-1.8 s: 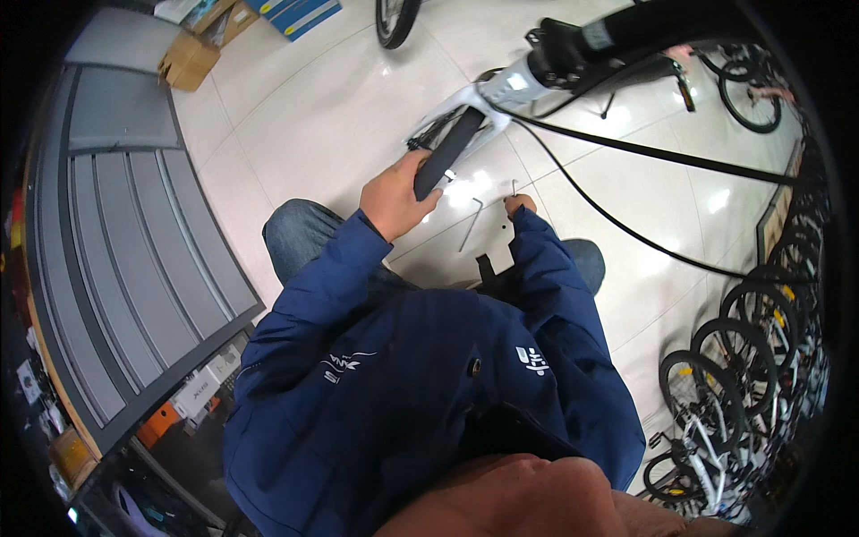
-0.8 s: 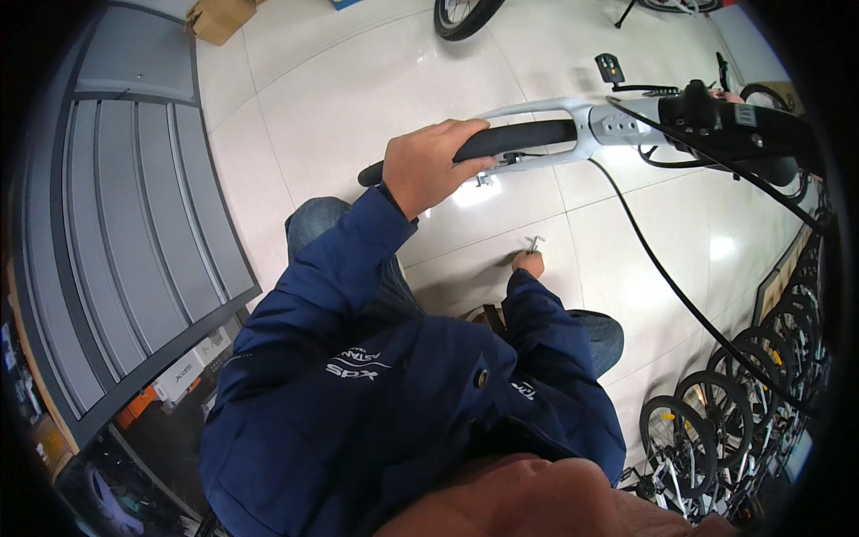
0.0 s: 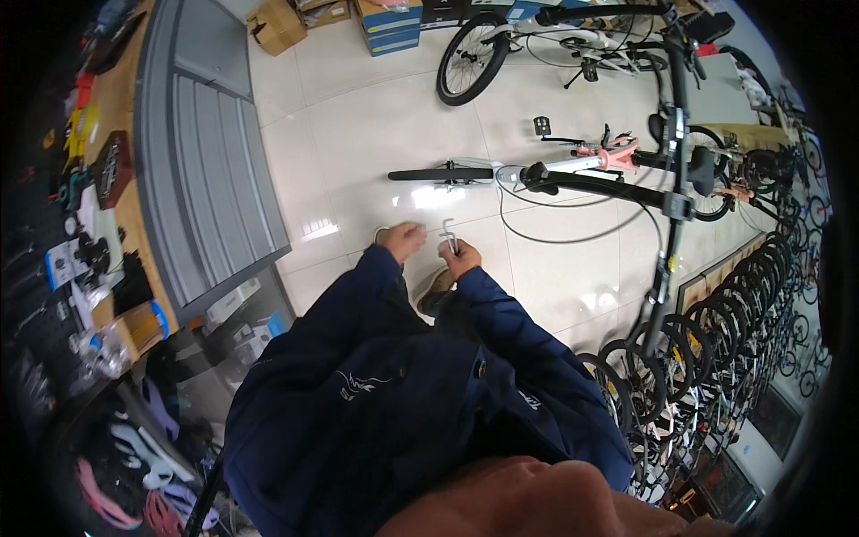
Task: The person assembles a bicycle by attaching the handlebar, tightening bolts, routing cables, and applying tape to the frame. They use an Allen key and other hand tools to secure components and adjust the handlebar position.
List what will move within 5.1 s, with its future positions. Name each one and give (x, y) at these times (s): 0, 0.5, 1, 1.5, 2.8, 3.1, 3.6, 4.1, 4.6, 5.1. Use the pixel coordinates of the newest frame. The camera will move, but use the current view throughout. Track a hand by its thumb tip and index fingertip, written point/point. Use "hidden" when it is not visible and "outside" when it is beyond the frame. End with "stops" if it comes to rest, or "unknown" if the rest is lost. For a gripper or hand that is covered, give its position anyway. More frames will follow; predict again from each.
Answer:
white and pink folding bicycle: (584, 164) (584, 164) (584, 164) (584, 164) (584, 164) (584, 164) (584, 164) (584, 164) (584, 164) (560, 174)
small silver Allen key: (451, 238) (377, 278) (341, 278) (237, 124) (464, 272) (556, 336) (658, 354) (572, 325) (542, 229) (504, 214)
long silver Allen key: (447, 232) (367, 490) (275, 519) (78, 223) hidden hidden hidden hidden hidden hidden
left hand: (425, 227)/(425, 227) (375, 287)/(387, 281) (351, 275)/(358, 279) (111, 206)/(129, 199) (76, 84)/(88, 120) unknown
right hand: (440, 248)/(443, 248) (387, 293)/(383, 279) (363, 286)/(356, 274) (248, 136)/(251, 128) (456, 280)/(460, 283) (545, 338)/(540, 334) (643, 361)/(652, 355) (575, 314)/(571, 319) (542, 208)/(538, 219) (508, 202)/(500, 204)

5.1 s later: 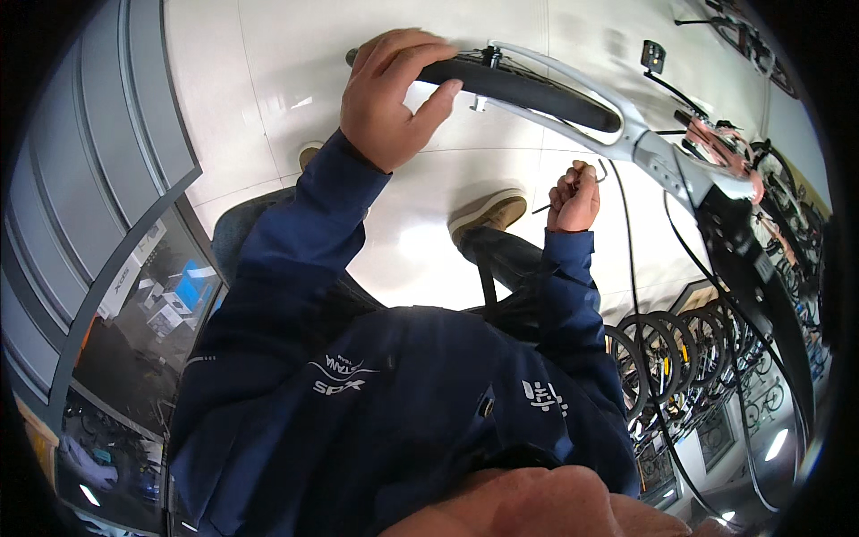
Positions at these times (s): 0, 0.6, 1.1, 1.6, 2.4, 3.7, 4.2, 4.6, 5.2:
white and pink folding bicycle: (698, 175) (684, 166) (692, 170) (699, 179) (725, 163) (725, 163) (733, 164) (734, 173) (734, 173)
small silver Allen key: (574, 188) (496, 144) hidden hidden (516, 232) (671, 332) (743, 262) (731, 214) (702, 164)
left hand: (449, 83)/(451, 52) (432, 71)/(435, 54) (424, 73)/(426, 60) (430, 73)/(430, 62) (428, 176)/(418, 195) (708, 344)/(709, 331) (771, 222)/(777, 207) (780, 211)/(779, 209) (798, 257)/(789, 247)
right hand: (591, 169)/(574, 166) (482, 152)/(470, 147) (464, 146)/(457, 140) (462, 147)/(454, 141) (513, 236)/(513, 229) (670, 339)/(663, 332) (742, 263)/(736, 258) (738, 200)/(733, 192) (718, 150)/(716, 146)

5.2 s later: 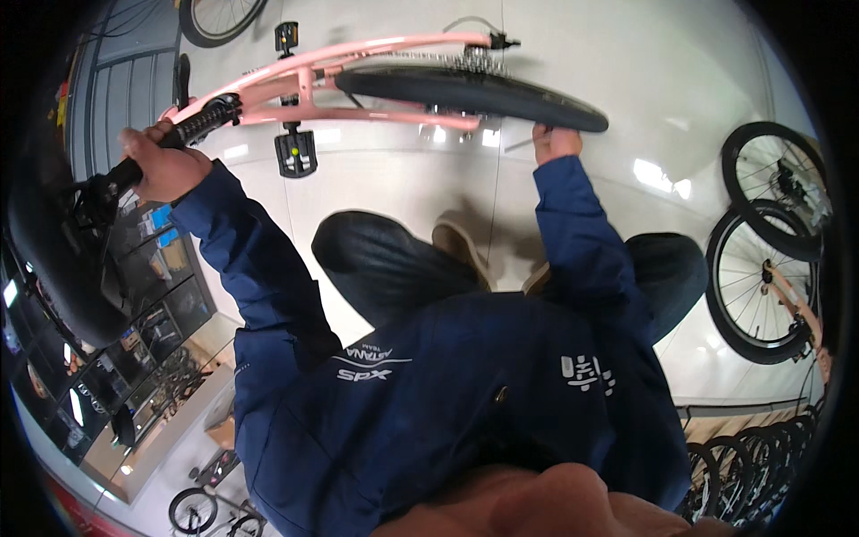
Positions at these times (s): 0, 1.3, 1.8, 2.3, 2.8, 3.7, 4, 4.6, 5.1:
white and pink folding bicycle: (201, 110) (217, 113) (224, 110) (237, 102) (250, 87) (211, 118) stops
small silver Allen key: (528, 142) (490, 173) (492, 169) (488, 175) (500, 166) (497, 168) (494, 163) (500, 172) (524, 262)
left hand: (128, 137)/(148, 134) (93, 181)/(102, 182) (99, 170)/(114, 170) (108, 148)/(120, 142) (164, 80)/(173, 85) (460, 138)/(464, 136) (458, 136)/(464, 136) (487, 165)/(490, 166) (408, 327)/(412, 318)
right hand: (565, 108)/(560, 104) (476, 131)/(476, 129) (478, 131)/(481, 127) (483, 131)/(481, 126) (485, 149)/(481, 151) (483, 173)/(481, 175) (481, 171)/(479, 172) (489, 172)/(489, 177) (516, 275)/(517, 260)

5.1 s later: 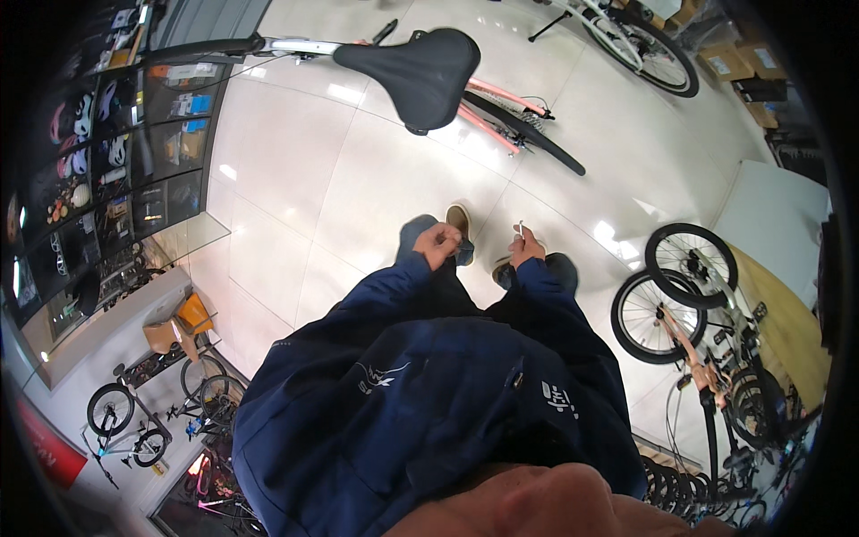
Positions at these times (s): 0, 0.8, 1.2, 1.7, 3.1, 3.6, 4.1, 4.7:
white and pink folding bicycle: (369, 60) (369, 60) (373, 52) (380, 54) (373, 55) (373, 50) (369, 50) (342, 40)
small silver Allen key: (521, 232) (526, 85) (415, 42) outside outside outside outside outside
left hand: (456, 240)/(457, 237) (199, 188)/(194, 185) (183, 123)/(153, 131) (185, 123)/(160, 123) (171, 125)/(155, 121) (166, 109)/(151, 106) (166, 115)/(151, 110) (162, 105)/(154, 109)
right hand: (515, 237)/(516, 230) (506, 97)/(508, 105) (421, 53)/(421, 28) outside outside outside outside outside

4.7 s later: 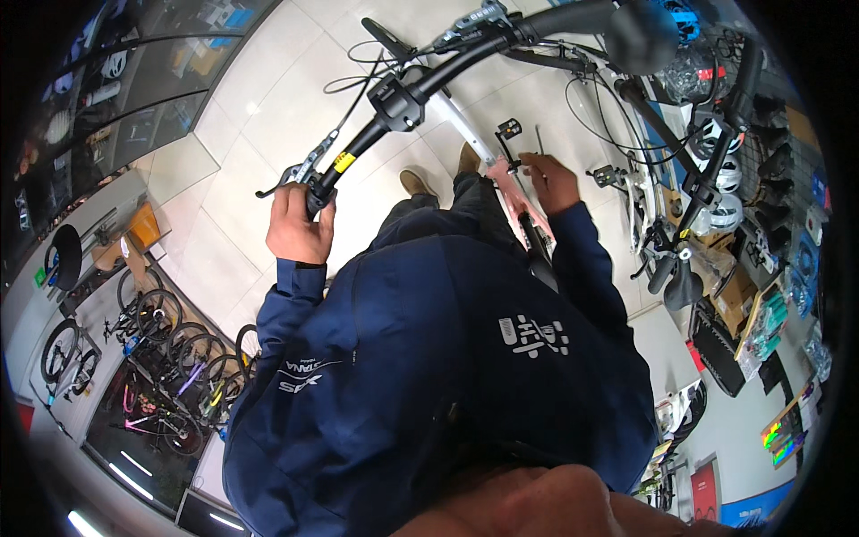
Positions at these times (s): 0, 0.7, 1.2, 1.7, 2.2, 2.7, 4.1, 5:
white and pink folding bicycle: (493, 161) (492, 151) (493, 160) (500, 160) (493, 163) (531, 160) (574, 174) (574, 174)
small silver Allen key: (540, 141) hidden hidden hidden hidden hidden (349, 63) (379, 36)
left hand: (329, 197)/(310, 189) (332, 204)/(311, 208) (341, 210)/(321, 210) (353, 195)/(334, 176) (341, 205)/(331, 201) (422, 183)/(406, 174) (355, 154)/(362, 144) (274, 90)/(268, 100)
right hand: (536, 170)/(527, 158) (503, 160)/(503, 151) (511, 161)/(514, 158) (497, 180)/(503, 177) (516, 240)/(530, 235) (564, 236)/(576, 236) (405, 224)/(414, 227) (403, 77)/(406, 71)

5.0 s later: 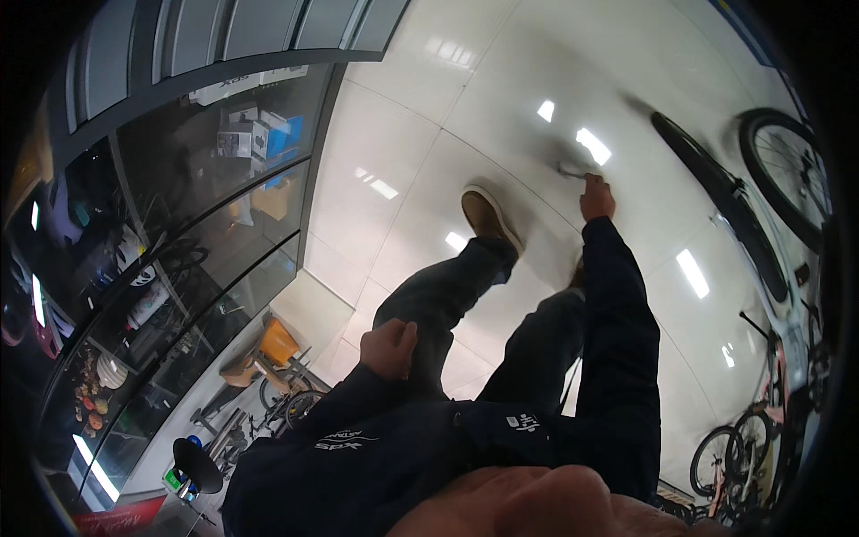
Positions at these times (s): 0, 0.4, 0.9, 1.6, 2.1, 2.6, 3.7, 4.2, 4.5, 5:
small silver Allen key: (573, 173) (542, 209) outside hidden hidden hidden hidden hidden hidden hidden
left hand: (416, 327)/(411, 345) (433, 323)/(425, 337) (398, 312)/(401, 288) unknown
right hand: (586, 192)/(588, 180) (549, 231)/(555, 229) (549, 306)/(557, 271) unknown

